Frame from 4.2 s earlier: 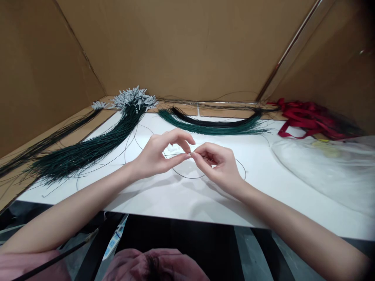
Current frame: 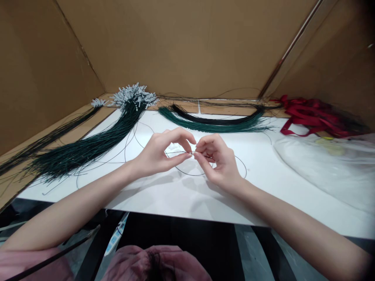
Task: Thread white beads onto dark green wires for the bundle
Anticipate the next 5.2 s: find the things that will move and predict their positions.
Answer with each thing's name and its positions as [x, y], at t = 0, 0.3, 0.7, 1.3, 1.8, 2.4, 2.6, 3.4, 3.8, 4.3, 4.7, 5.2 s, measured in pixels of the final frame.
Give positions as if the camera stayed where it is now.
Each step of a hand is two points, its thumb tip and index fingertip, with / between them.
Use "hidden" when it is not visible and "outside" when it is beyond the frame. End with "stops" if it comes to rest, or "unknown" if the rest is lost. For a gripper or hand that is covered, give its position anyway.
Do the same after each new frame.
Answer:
small white bead: hidden hidden hidden hidden [176, 144] [187, 153] stops
left hand: [191, 157]/[194, 144] [190, 156]/[194, 141] [189, 154]/[191, 140] [176, 149]/[173, 147] [178, 143]/[175, 145] [189, 156]/[183, 142] [191, 157]/[184, 143] [189, 158]/[186, 142] [191, 158]/[188, 145] [191, 158]/[189, 144] stops
right hand: [197, 156]/[199, 150] [197, 155]/[200, 148] [200, 156]/[194, 158] [195, 151]/[195, 156] [195, 150]/[198, 158] [194, 154]/[195, 158] [194, 154]/[196, 160] [195, 156]/[197, 161] [195, 157]/[196, 163] stops

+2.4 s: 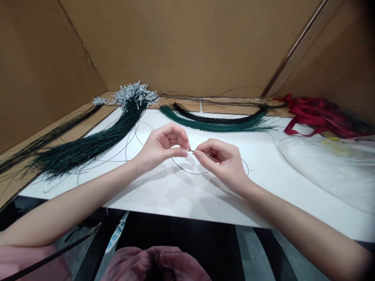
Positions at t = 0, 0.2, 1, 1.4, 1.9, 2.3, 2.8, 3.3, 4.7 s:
right hand: [196, 153]/[196, 157] [196, 154]/[198, 159] [197, 156]/[198, 161] [197, 156]/[197, 162] [196, 156]/[197, 162] [196, 156]/[198, 163] stops

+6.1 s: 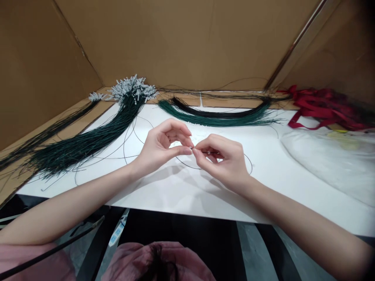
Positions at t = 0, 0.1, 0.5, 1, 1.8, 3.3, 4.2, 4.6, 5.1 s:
left hand: [194, 154]/[189, 135] [194, 154]/[189, 135] [197, 153]/[192, 137] [191, 148]/[193, 139] [190, 147]/[192, 138] [183, 140]/[180, 138] stops
right hand: [196, 151]/[198, 158] [198, 149]/[200, 156] [197, 149]/[200, 157] [198, 149]/[200, 154] [204, 153]/[196, 152] [190, 144]/[191, 152] stops

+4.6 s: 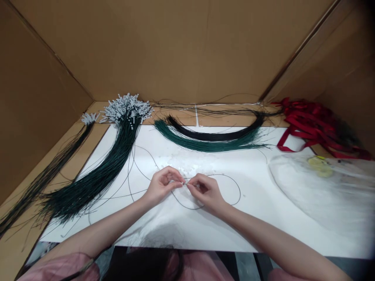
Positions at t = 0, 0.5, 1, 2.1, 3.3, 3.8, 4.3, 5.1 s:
left hand: [184, 184]/[179, 178] [184, 184]/[179, 178] [182, 183]/[182, 182] [184, 185]/[183, 183] [182, 186]/[185, 184] [183, 187]/[186, 184] [181, 186]/[185, 183] [179, 175]/[180, 172]

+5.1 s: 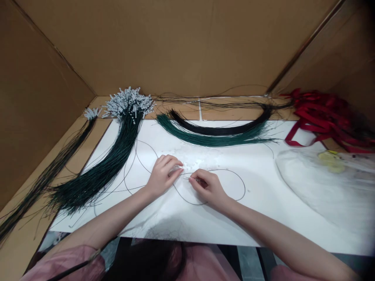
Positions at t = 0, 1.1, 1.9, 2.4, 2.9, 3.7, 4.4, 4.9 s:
small white bead: [182, 167] [185, 175] [187, 178] stops
left hand: [182, 169]/[183, 167] [182, 172]/[184, 176] [186, 178]/[186, 175] stops

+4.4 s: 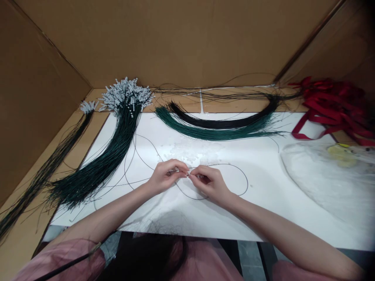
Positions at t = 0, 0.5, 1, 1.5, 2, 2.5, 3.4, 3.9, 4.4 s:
left hand: [186, 174]/[187, 172] [186, 174]/[187, 171] [187, 175]/[187, 172] [187, 174]/[187, 171] [187, 176]/[188, 172] [187, 174]/[189, 170] [179, 164]/[182, 163] [184, 163]/[182, 160] [179, 161]/[180, 164]

